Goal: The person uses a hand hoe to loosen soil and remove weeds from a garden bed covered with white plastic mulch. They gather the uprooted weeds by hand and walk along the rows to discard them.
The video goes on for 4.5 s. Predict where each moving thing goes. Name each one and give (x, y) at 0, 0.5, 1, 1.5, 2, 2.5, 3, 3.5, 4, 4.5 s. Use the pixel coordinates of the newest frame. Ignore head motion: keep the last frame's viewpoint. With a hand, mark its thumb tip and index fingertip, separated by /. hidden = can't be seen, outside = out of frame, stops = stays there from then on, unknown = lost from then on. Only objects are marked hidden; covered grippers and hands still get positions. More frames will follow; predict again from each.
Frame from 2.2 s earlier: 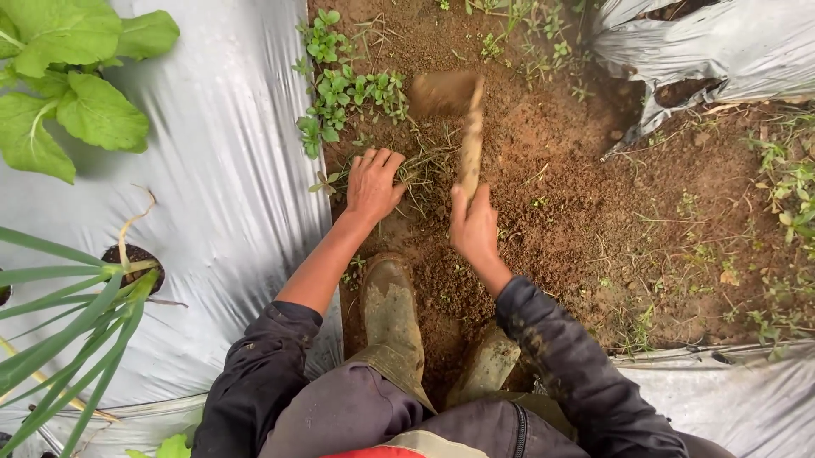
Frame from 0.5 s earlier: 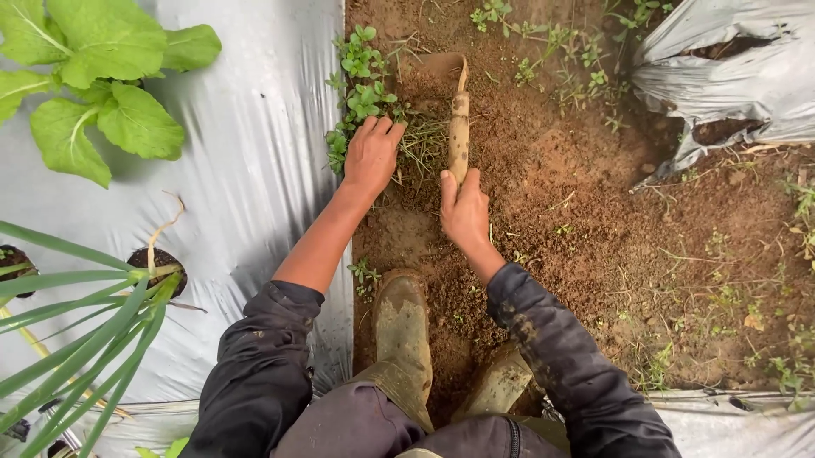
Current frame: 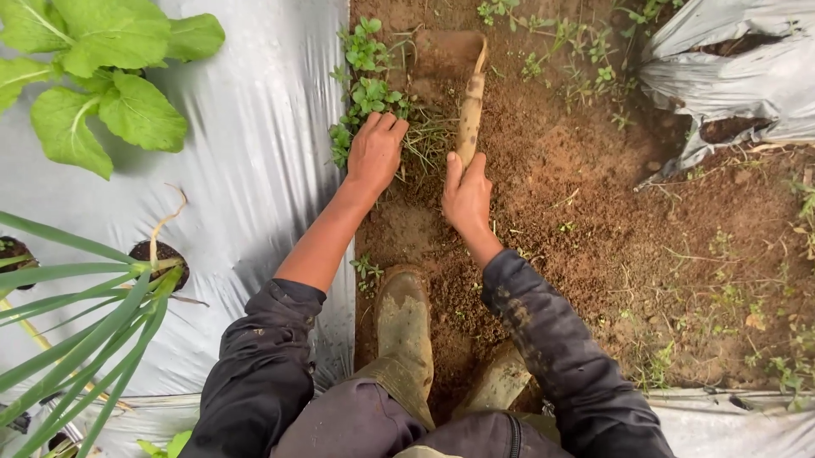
hand hoe with wooden handle: (471, 98) (464, 103) (455, 112) (458, 113) (463, 108) (439, 113) (439, 97) (434, 71) (422, 85) (427, 113)
bunch of green weeds: (423, 134) (418, 143) (415, 150) (413, 152) (412, 158) (403, 157) (403, 156) (398, 155) (393, 155) (394, 150)
left hand: (395, 136)/(401, 128) (409, 163)/(403, 128) (389, 181)/(399, 140) (386, 170)/(399, 147) (384, 178)/(394, 162) (378, 177)/(389, 159) (375, 173)/(384, 158) (375, 173)/(384, 159) (372, 172)/(380, 159) (368, 165)/(380, 152)
right hand: (453, 157)/(458, 169) (455, 161)/(457, 173) (443, 171)/(446, 182) (442, 170)/(447, 184) (445, 164)/(446, 172) (427, 170)/(433, 180) (431, 154)/(438, 163) (425, 128)/(426, 138) (415, 142)/(417, 154) (425, 171)/(430, 179)

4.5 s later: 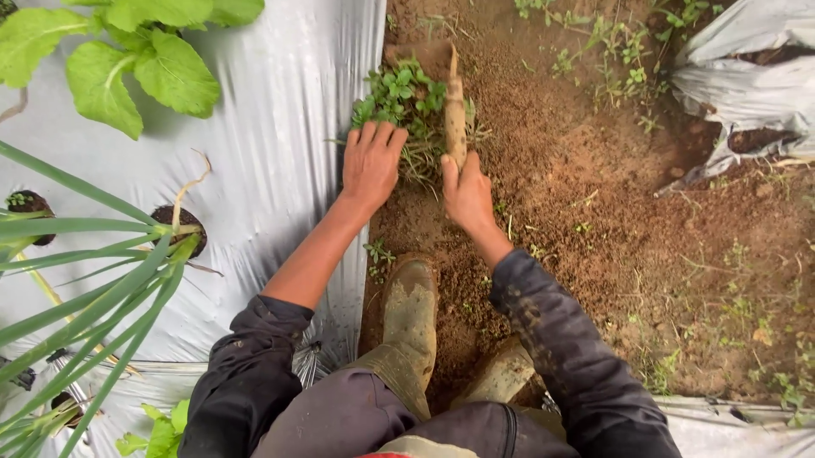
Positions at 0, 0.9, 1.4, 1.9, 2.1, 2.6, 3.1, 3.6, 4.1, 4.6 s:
hand hoe with wooden handle: (453, 100) (468, 153) (456, 118) (463, 148) (461, 168) (510, 164) (561, 174) (568, 189) (570, 192) (526, 186)
bunch of green weeds: (415, 137) (427, 156) (420, 154) (427, 170) (428, 194) (446, 187) (473, 180) (480, 232) (489, 149) (421, 237)
left hand: (388, 150)/(401, 137) (392, 162)/(399, 151) (390, 165)/(398, 157) (396, 189)/(404, 179) (413, 222)/(419, 207) (434, 230)/(440, 217) (454, 201)/(471, 149) (478, 230)/(475, 227) (478, 163)/(483, 139) (403, 246)/(416, 222)
right hand: (447, 159)/(450, 169) (459, 213)/(464, 222) (439, 178)/(459, 176) (457, 207)/(461, 216) (462, 231)/(468, 239) (487, 223)/(490, 232) (526, 229)/(523, 238) (538, 239)/(530, 249) (540, 241)/(535, 250) (506, 239)/(507, 250)

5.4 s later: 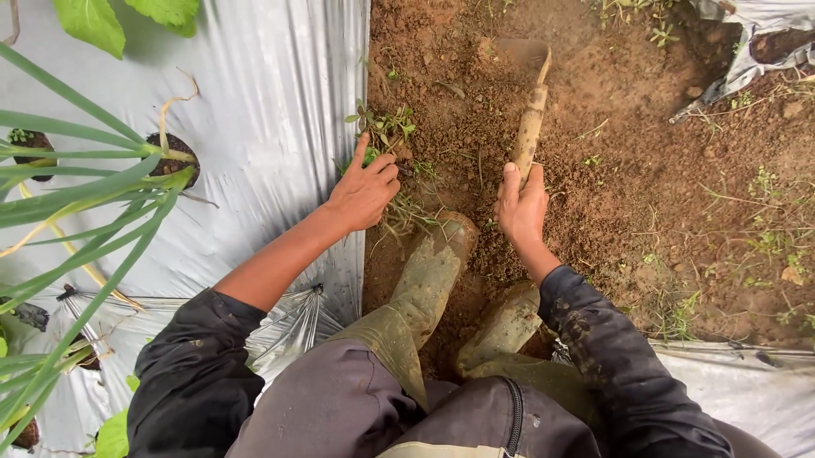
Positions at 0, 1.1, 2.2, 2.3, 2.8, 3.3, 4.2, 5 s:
bunch of green weeds: (395, 184) (415, 137) (438, 182) (441, 190) (389, 123) (420, 166) (425, 102) (427, 97)
left hand: (384, 198)/(387, 189) (404, 155)/(429, 93) (419, 201)/(417, 178) (419, 206)/(422, 190) (365, 123)/(357, 107) (392, 175)/(402, 174) (398, 123)/(409, 105) (390, 105)/(407, 87)

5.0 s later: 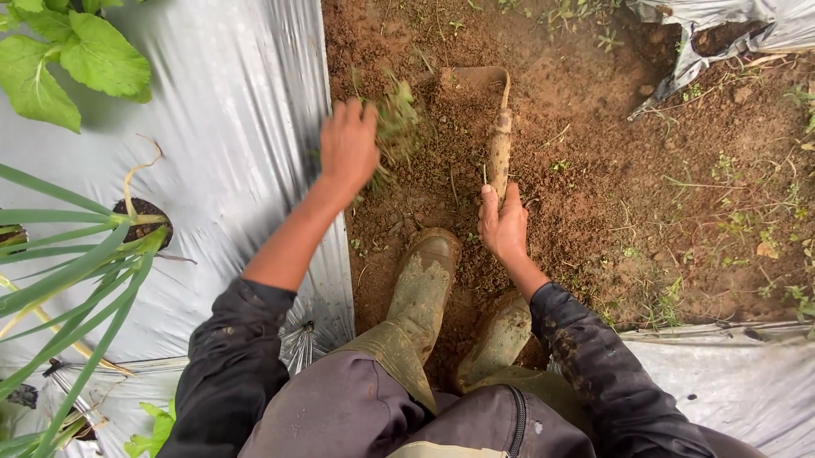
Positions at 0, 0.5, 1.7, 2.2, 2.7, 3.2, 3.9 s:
hand hoe with wooden handle: (502, 129) (501, 131) (590, 61) (549, 90) (572, 20) (556, 29) (526, 68)
bunch of green weeds: (392, 123) (379, 114) (460, 115) stops
left hand: (357, 136)/(372, 116) (353, 110)/(361, 92) (432, 145)/(437, 106) (430, 144)/(435, 113) stops
right hand: (487, 187)/(489, 198) (486, 190)/(487, 200) (532, 106)/(536, 118) (509, 132)/(504, 141) (526, 72)/(523, 89) (518, 91)/(518, 104) (498, 122)/(499, 132)

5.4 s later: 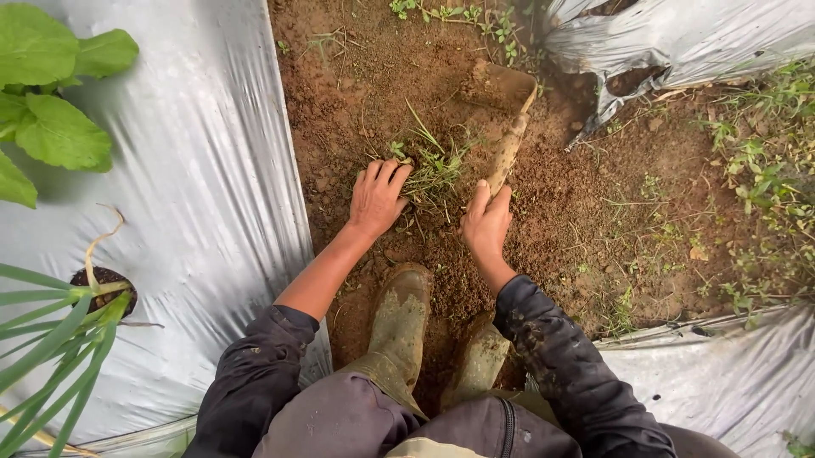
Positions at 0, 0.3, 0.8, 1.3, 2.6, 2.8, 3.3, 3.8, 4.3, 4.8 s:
hand hoe with wooden handle: (514, 134) (515, 147) (497, 157) (478, 170) (533, 176) (534, 175) (536, 172) (549, 175) (566, 190) (694, 231)
bunch of green weeds: (429, 170) (426, 190) (426, 187) (437, 176) (430, 164) (424, 207) (447, 212) (453, 248) (452, 259) (492, 228)
left hand: (405, 196)/(407, 169) (422, 234)/(413, 185) (397, 195)/(409, 177) (416, 174)/(440, 158) (418, 174)/(420, 150) (416, 205)/(423, 203) (444, 225)/(442, 193) (450, 257)/(476, 231) (456, 271)/(459, 250) (495, 243)/(475, 201)
right hand: (483, 183)/(481, 193) (483, 197)/(481, 205) (472, 203)/(466, 210) (457, 220)/(452, 227) (504, 215)/(494, 224) (504, 214)/(494, 224) (505, 214)/(496, 224) (520, 217)/(509, 227) (530, 225)/(519, 232) (657, 287)/(608, 303)

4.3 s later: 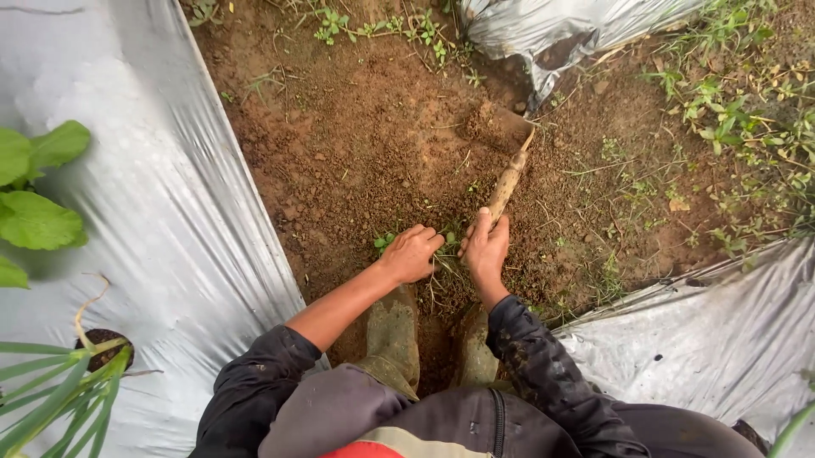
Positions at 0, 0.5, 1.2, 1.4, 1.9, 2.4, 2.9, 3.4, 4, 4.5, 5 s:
hand hoe with wooden handle: (514, 169) (602, 191) hidden hidden hidden hidden hidden hidden hidden hidden outside
bunch of green weeds: (433, 256) (430, 223) hidden hidden hidden hidden hidden hidden outside outside outside
left hand: (438, 266)/(438, 246) (433, 237)/(411, 202) unknown
right hand: (487, 210)/(481, 218) (571, 252)/(538, 274) unknown

